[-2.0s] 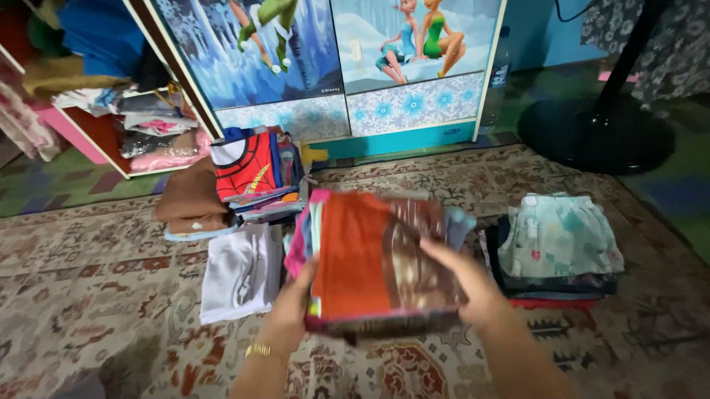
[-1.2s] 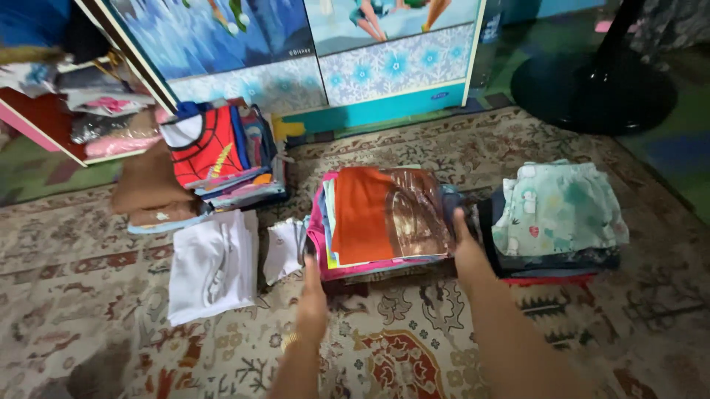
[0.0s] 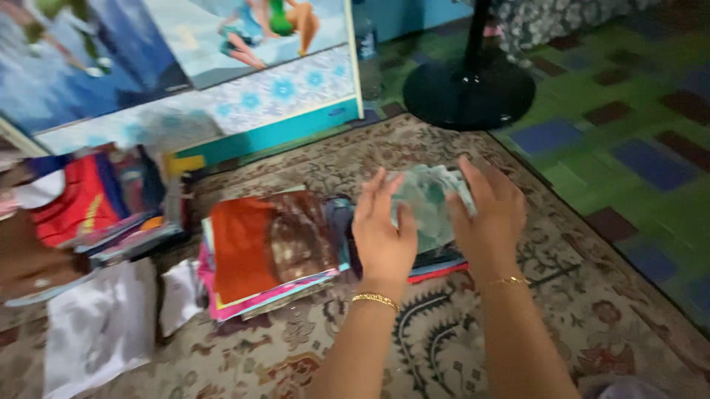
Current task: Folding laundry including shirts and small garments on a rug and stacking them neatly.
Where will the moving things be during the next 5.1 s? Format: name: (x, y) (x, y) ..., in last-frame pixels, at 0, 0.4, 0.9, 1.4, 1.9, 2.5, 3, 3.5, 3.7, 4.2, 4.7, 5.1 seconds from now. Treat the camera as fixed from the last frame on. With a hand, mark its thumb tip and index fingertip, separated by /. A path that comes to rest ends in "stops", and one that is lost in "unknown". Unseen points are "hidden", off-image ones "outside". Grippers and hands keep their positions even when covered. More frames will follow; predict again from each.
clothes stack topped with mint printed shorts: (427, 213) (412, 216) (418, 231) (433, 281) (377, 364) outside outside outside outside outside outside (220, 394)
left hand: (401, 206)/(397, 177) (395, 188)/(358, 181) (398, 207)/(389, 242) (409, 261)/(402, 283) (339, 359)/(326, 382) outside (158, 378)/(163, 361) (158, 383)/(147, 380) (159, 382)/(147, 380) (163, 380)/(145, 384) (163, 378)/(145, 380) outside
right hand: (452, 195)/(463, 163) (433, 189)/(445, 169) (441, 204)/(451, 224) (453, 252)/(458, 273) (396, 332)/(405, 350) (246, 381)/(254, 378) (175, 379)/(222, 340) (179, 384)/(222, 358) (185, 378)/(228, 354) (190, 376)/(231, 352) (202, 373)/(234, 342) (237, 394)/(245, 353)

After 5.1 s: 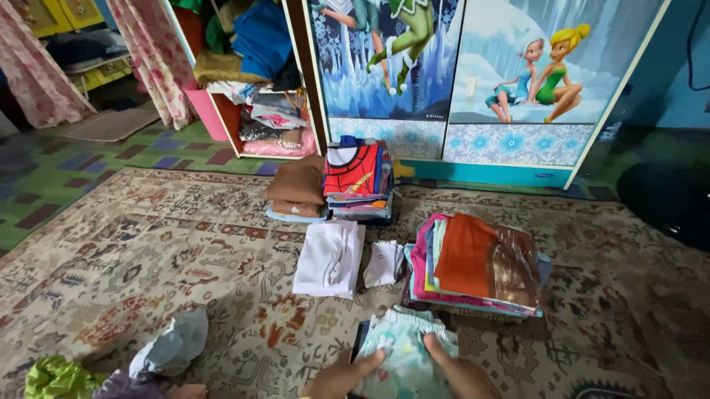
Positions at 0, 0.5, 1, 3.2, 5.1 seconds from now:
clothes stack topped with mint printed shorts: (405, 355) (411, 338) (365, 233) (294, 146) (292, 146)
left hand: (381, 350)/(354, 345) (376, 325)/(378, 332) (325, 215)/(342, 225) unknown
right hand: (435, 359)/(438, 334) (447, 359)/(444, 332) (405, 222)/(386, 225) (280, 140)/(285, 128) (283, 178)/(275, 144)

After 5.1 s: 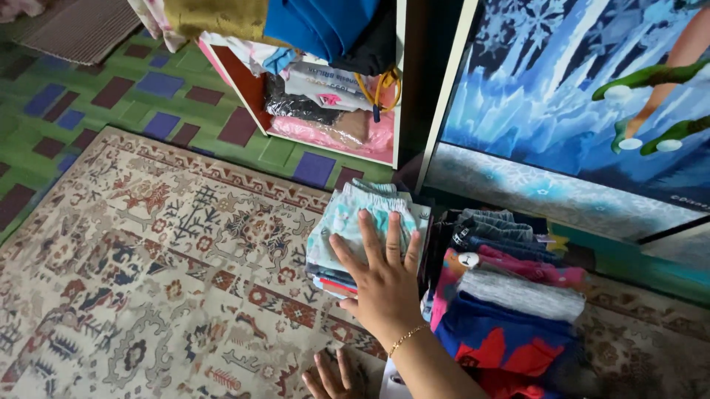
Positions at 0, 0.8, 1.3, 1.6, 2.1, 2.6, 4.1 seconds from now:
clothes stack topped with mint printed shorts: (364, 235) (391, 251) stops
red and blue Spider-Man outfit: (508, 349) (508, 349) (508, 349) (505, 362) (492, 344) (539, 326) (533, 243)
left hand: (355, 366)/(339, 353) (358, 368)/(337, 335) (460, 389)/(477, 382) outside outside/(479, 395) (514, 268)/(493, 255) (492, 253)/(496, 218)
right hand: (342, 305)/(330, 238) outside/(362, 322) (584, 396)/(595, 375) (536, 398)/(560, 356) (530, 377)/(532, 350) (613, 339)/(647, 323) (495, 258)/(495, 225)

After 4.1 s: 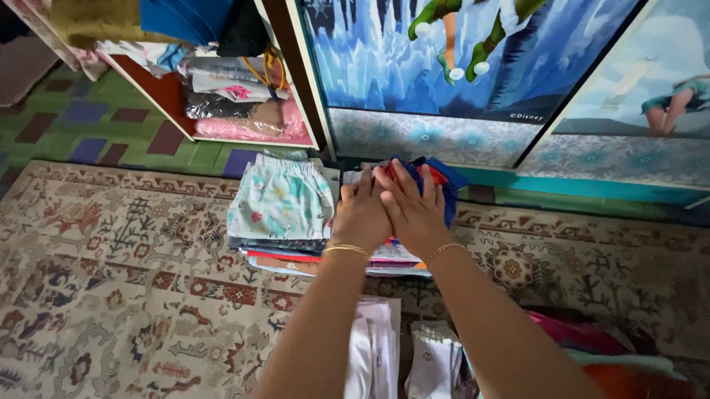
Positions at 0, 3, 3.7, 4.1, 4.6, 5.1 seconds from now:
red and blue Spider-Man outfit: (416, 188) outside outside outside outside outside
left hand: (384, 203)/(383, 173) (258, 392)/(237, 378) outside outside outside outside
right hand: (382, 204)/(377, 176) outside outside outside outside outside

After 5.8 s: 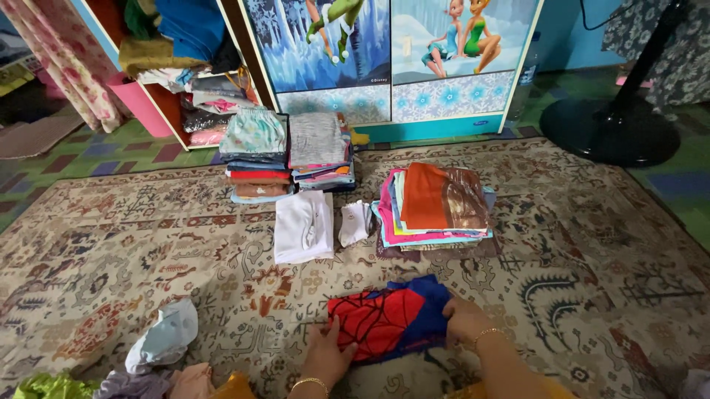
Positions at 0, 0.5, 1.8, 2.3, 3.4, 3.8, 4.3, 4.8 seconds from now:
red and blue Spider-Man outfit: (388, 319) (386, 322) (387, 302) (418, 279) (420, 299) (388, 285) (374, 263) (328, 139)
left hand: (356, 346)/(334, 315) (349, 338)/(323, 322) (342, 325)/(338, 306) (436, 299)/(426, 266) (387, 284)/(396, 277) (359, 286)/(357, 276) (347, 273)/(342, 253) (303, 154)/(297, 133)
right hand: (448, 339)/(446, 313) (412, 322)/(458, 294) (385, 302)/(384, 267) (453, 259)/(434, 269) (437, 275)/(420, 270) (420, 266)/(399, 265) (391, 255)/(385, 240) (358, 134)/(354, 132)

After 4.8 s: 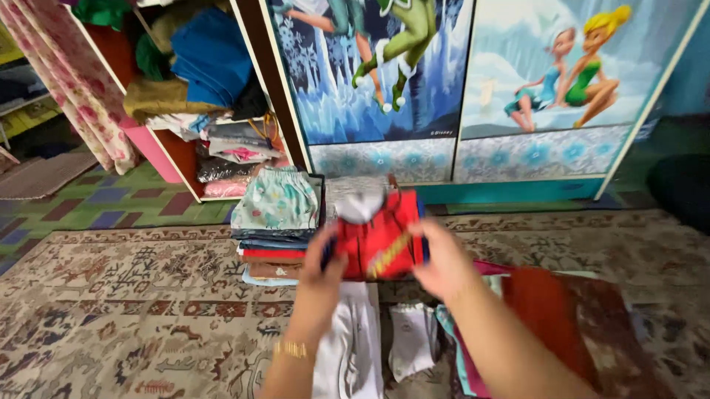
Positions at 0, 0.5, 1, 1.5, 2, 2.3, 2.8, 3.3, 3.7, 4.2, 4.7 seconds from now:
red and blue Spider-Man outfit: (375, 236) (365, 190) (363, 194) (365, 194) (355, 210) stops
folded white garments: (349, 341) (349, 341) (349, 341) (349, 341) (334, 340) (341, 331) (350, 322) stops
left hand: (340, 257)/(333, 227) (363, 205)/(360, 178) (357, 203)/(355, 178) (354, 201)/(350, 171) (305, 331)/(300, 324) (322, 298)/(325, 326) (335, 291)/(309, 305) (396, 397)/(377, 361) outside outside outside
right hand: (416, 227)/(410, 221) (388, 188)/(385, 161) (380, 200)/(369, 176) (364, 224)/(367, 196) (318, 325)/(371, 299) (338, 308)/(358, 298) (348, 301)/(388, 288) outside/(434, 377) outside outside outside

